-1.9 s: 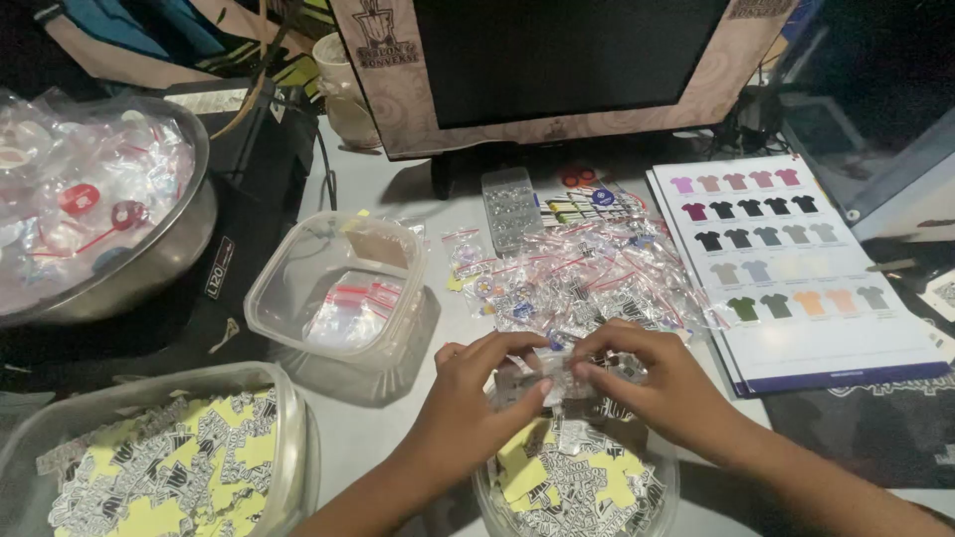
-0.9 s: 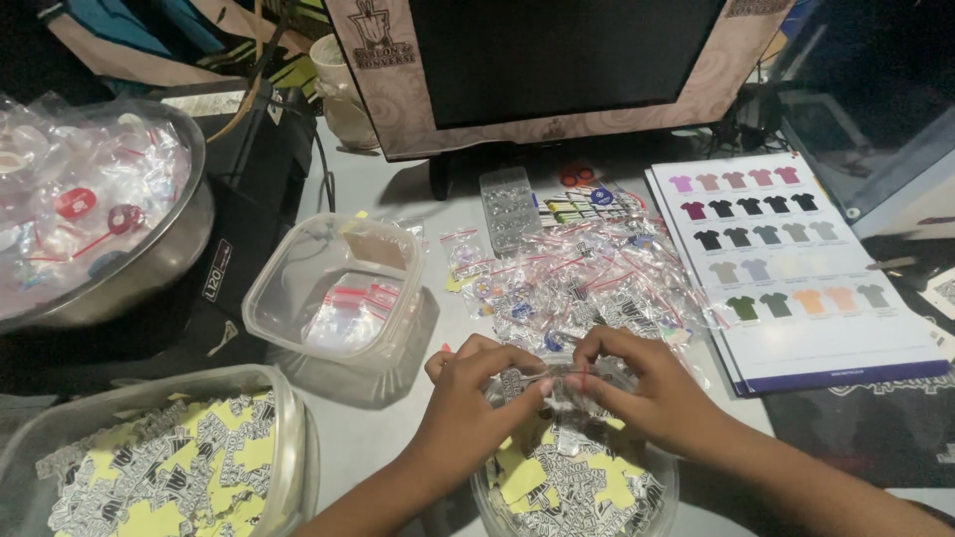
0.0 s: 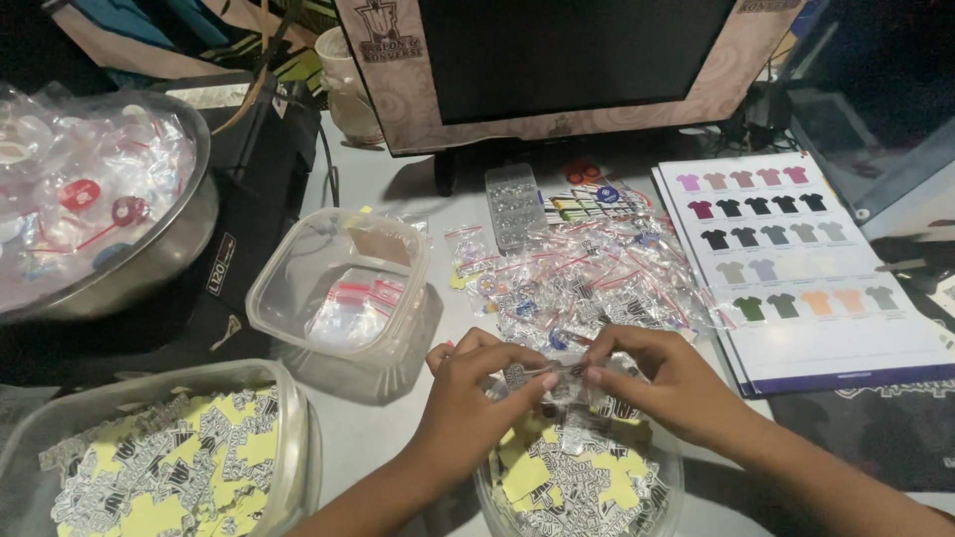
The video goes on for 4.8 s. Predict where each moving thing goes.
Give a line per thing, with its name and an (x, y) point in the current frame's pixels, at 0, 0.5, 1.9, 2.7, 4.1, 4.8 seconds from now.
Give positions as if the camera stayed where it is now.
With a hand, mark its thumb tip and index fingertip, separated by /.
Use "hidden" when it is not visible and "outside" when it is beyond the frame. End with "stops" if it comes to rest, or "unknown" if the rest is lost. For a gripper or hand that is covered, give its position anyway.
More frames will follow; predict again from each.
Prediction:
small clear zip bag with sticker: (555, 379) (556, 363) (565, 376) (563, 371) (560, 371) (572, 331)
left hand: (555, 384)/(549, 367) (545, 374)/(532, 364) (548, 374)/(532, 405) (545, 367)/(533, 393) (549, 374)/(522, 392) (531, 356)/(534, 347)
right hand: (587, 376)/(590, 379) (598, 356)/(593, 358) (583, 377)/(605, 380) (588, 371)/(594, 372) (584, 382)/(590, 388) (617, 316)/(603, 333)

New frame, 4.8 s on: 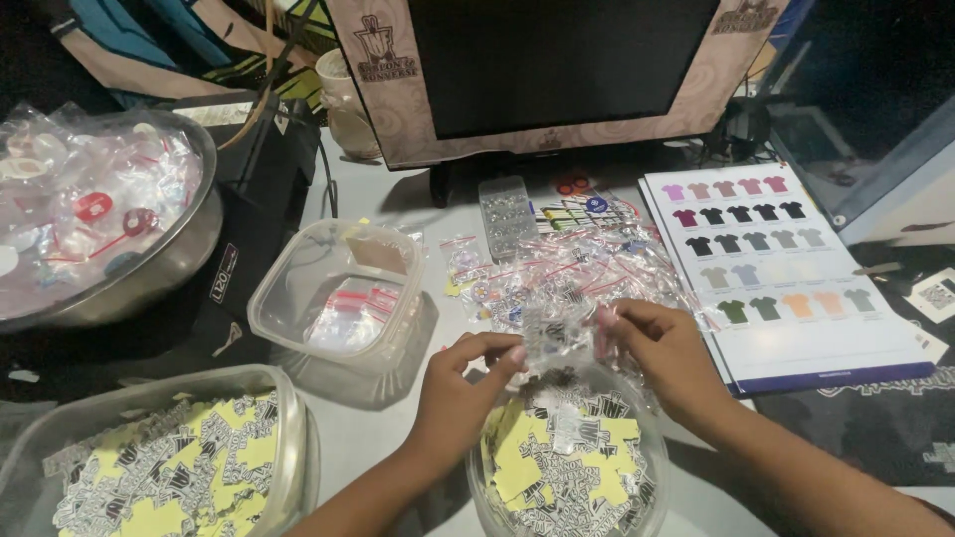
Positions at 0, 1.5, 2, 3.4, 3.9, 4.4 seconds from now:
small clear zip bag with red strip: hidden hidden hidden hidden (459, 330) (503, 331)
left hand: (521, 356)/(525, 348) (500, 333)/(543, 318) (412, 401)/(436, 339) (345, 297)/(349, 295) (441, 346)/(432, 342) (485, 353)/(479, 306)
right hand: (604, 319)/(591, 335) (565, 335)/(561, 276) (559, 355)/(566, 267) (603, 306)/(603, 276) (597, 313)/(595, 288) (592, 323)/(586, 297)

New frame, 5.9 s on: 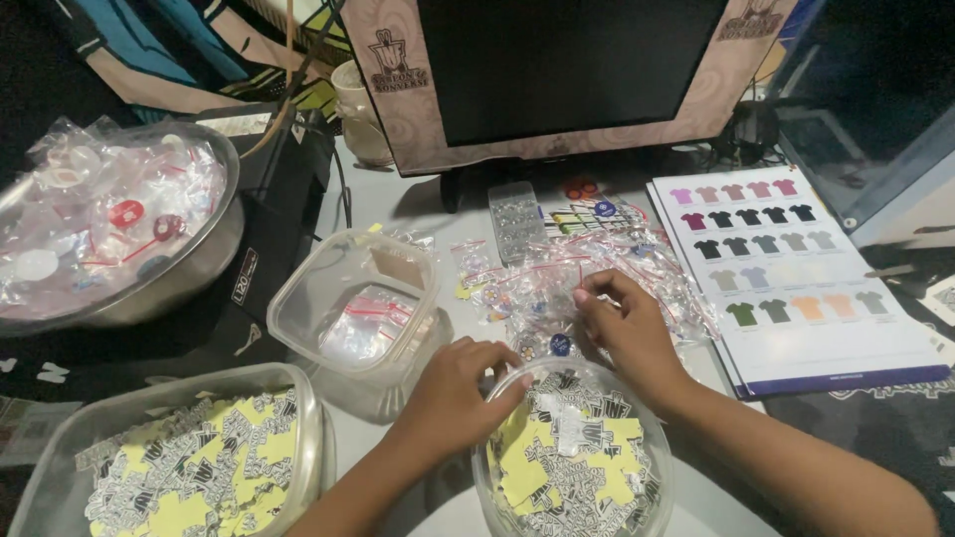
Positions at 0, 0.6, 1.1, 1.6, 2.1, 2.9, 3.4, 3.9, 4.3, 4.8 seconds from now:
small clear zip bag with red strip: (555, 295) (530, 319) (531, 366) (537, 374) (532, 375) (535, 383) (519, 360) (521, 336) (524, 347) (520, 362)
left hand: (530, 382)/(521, 373) (506, 352)/(499, 318) (536, 384)/(524, 367) (531, 378)/(525, 374) (527, 384)/(517, 383) (518, 389)/(503, 405) (497, 350)/(487, 296) (485, 338)/(472, 317) (547, 396)/(521, 318) (544, 394)/(522, 340)
right hand: (578, 297)/(578, 305) (559, 319)/(545, 308) (544, 375)/(556, 370) (538, 385)/(558, 383) (542, 385)/(554, 388) (548, 370)/(559, 372) (553, 355)/(531, 356) (555, 340)/(557, 335) (551, 356)/(558, 350) (547, 376)/(542, 363)

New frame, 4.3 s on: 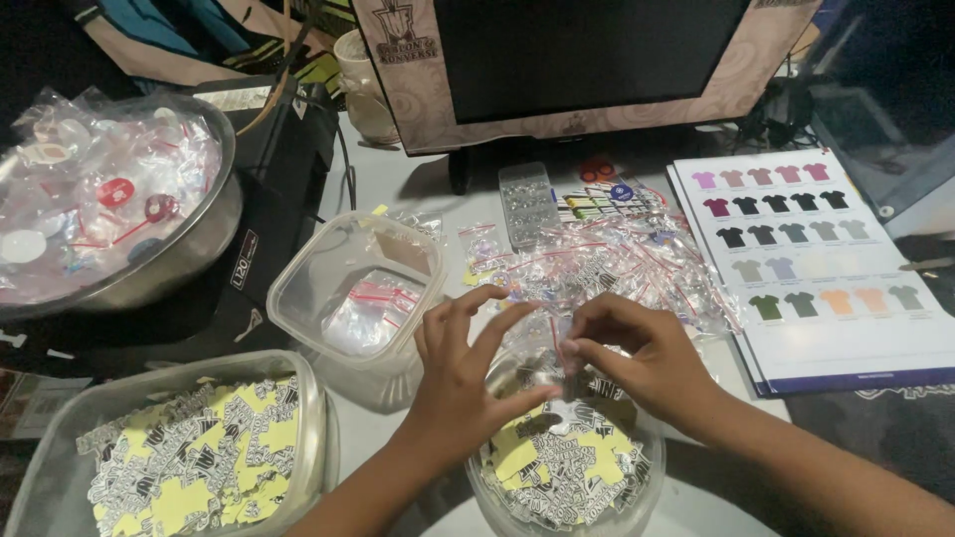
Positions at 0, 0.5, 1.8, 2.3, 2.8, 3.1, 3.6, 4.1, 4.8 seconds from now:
small clear zip bag with red strip: (537, 340) (532, 356) (538, 369) (521, 348) (519, 344) (521, 347) (528, 351) stops
black and white logo sticker: (569, 415) (569, 415) hidden (562, 395) (568, 361) (572, 342) (577, 341) (572, 337) (563, 351)
left hand: (560, 392)/(535, 310) (557, 390)/(536, 333) (548, 386)/(536, 346) (537, 373)/(521, 324) (536, 370)/(520, 327) (538, 373)/(526, 326) (542, 378)/(537, 329) (545, 381)/(541, 331) (547, 385)/(542, 333)
right hand: (565, 350)/(573, 344) (561, 372)/(556, 358) (566, 384)/(556, 360) (560, 412)/(554, 376) (570, 354)/(587, 353) (581, 334)/(589, 332) (570, 352)/(572, 327) (567, 353)/(561, 318) (570, 351)/(584, 352)

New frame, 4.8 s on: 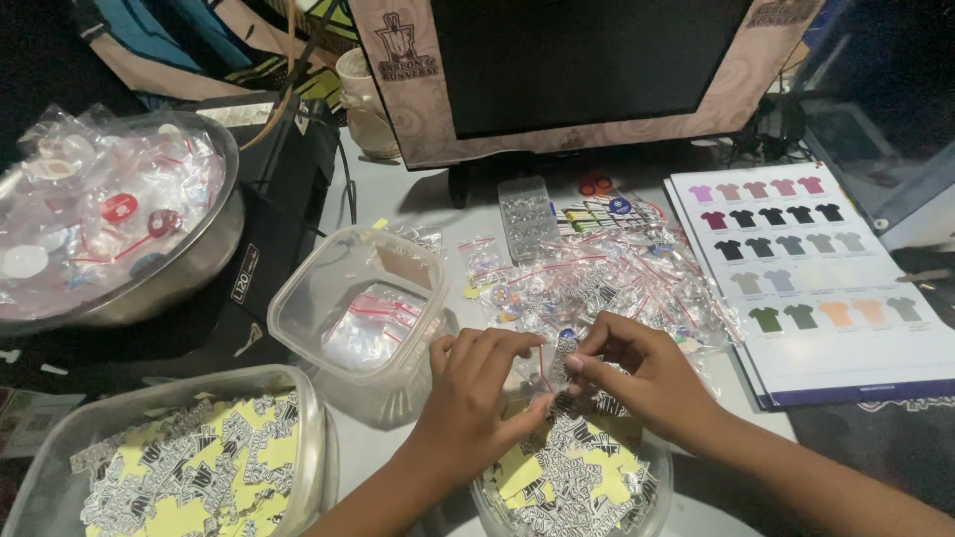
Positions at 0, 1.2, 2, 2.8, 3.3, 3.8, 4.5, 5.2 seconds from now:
black and white logo sticker: (564, 365) (563, 371) (557, 373) (558, 375) (553, 377) (544, 373) hidden hidden
left hand: (548, 400)/(542, 347) (553, 397)/(545, 352) (549, 399)/(542, 355) (554, 399)/(552, 343) (559, 400)/(553, 333) (553, 402)/(535, 329) (548, 396)/(527, 330) (545, 400)/(538, 349)
right hand: (571, 365)/(584, 366) (564, 372)/(573, 371) (562, 380)/(575, 380) (562, 379)/(567, 379) (555, 373)/(565, 362) (559, 375)/(559, 372) (558, 386)/(556, 376) (559, 389)/(557, 379)

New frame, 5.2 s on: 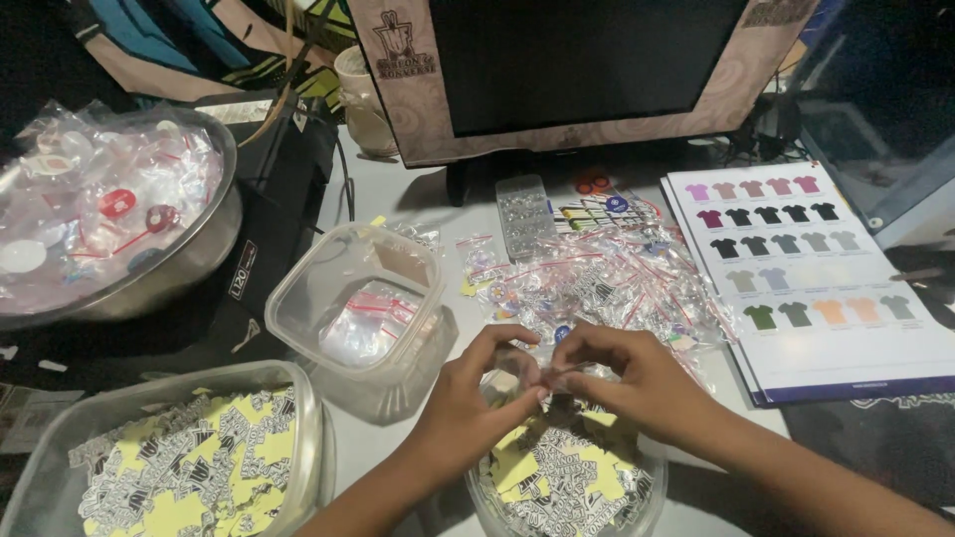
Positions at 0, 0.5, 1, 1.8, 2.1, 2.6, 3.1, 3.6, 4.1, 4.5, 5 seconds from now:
small clear zip bag with red strip: (540, 379) (541, 379) (546, 384) (543, 391) (546, 392) (542, 367) (543, 368) (535, 360) (541, 381) (548, 385) (548, 389)
black and white logo sticker: hidden (542, 383) (546, 389) (543, 397) (541, 385) (538, 366) (537, 370) (523, 359) hidden hidden hidden
left hand: (543, 395)/(536, 344) (539, 379)/(537, 364) (538, 380)/(533, 374) (538, 382)/(534, 374) (544, 390)/(537, 378) (535, 382)/(532, 352) (539, 387)/(529, 341) (526, 371)/(509, 330) (561, 409)/(545, 357) (566, 418)/(556, 375) (536, 388)/(534, 400)
right hand: (556, 384)/(554, 375) (557, 377)/(551, 371) (552, 386)/(550, 388) (555, 391)/(555, 387) (554, 401)/(546, 390) (568, 361)/(584, 375) (564, 373)/(571, 376) (571, 355)/(560, 344) (557, 389)/(555, 382) (564, 387)/(562, 371) (557, 391)/(558, 374)

